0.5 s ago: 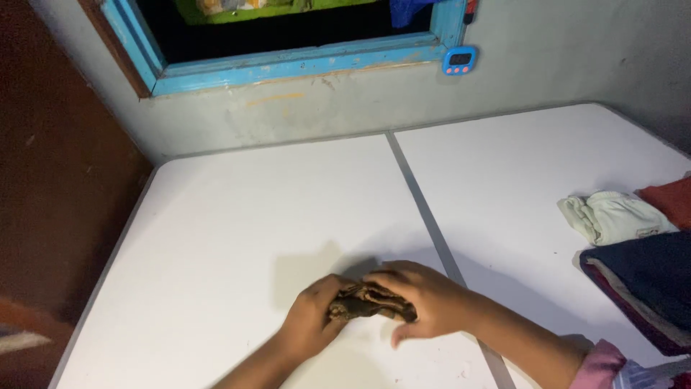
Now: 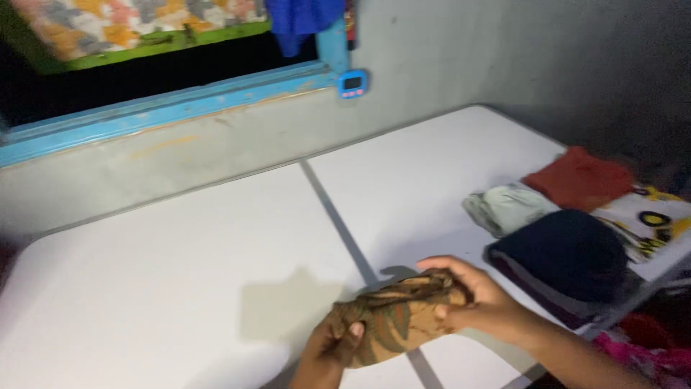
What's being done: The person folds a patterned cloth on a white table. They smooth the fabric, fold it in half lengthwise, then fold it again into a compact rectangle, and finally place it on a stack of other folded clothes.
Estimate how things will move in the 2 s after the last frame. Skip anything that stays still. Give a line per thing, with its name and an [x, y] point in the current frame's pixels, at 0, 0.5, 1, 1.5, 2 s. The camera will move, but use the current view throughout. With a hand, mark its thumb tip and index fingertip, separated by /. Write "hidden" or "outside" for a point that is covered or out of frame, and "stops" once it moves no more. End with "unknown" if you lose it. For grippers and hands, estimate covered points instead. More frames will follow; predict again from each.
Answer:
brown leaf-patterned cloth: [396, 317] [527, 238] [490, 214] [497, 202] [502, 193]
left hand: [356, 330]/[366, 320] [488, 255]/[492, 252] [481, 223]/[470, 222] [477, 214]/[470, 217] [471, 202]/[470, 180]
right hand: [441, 316]/[421, 267] [565, 217]/[585, 192] [505, 234]/[503, 209] [518, 222]/[513, 191] [566, 242]/[557, 212]

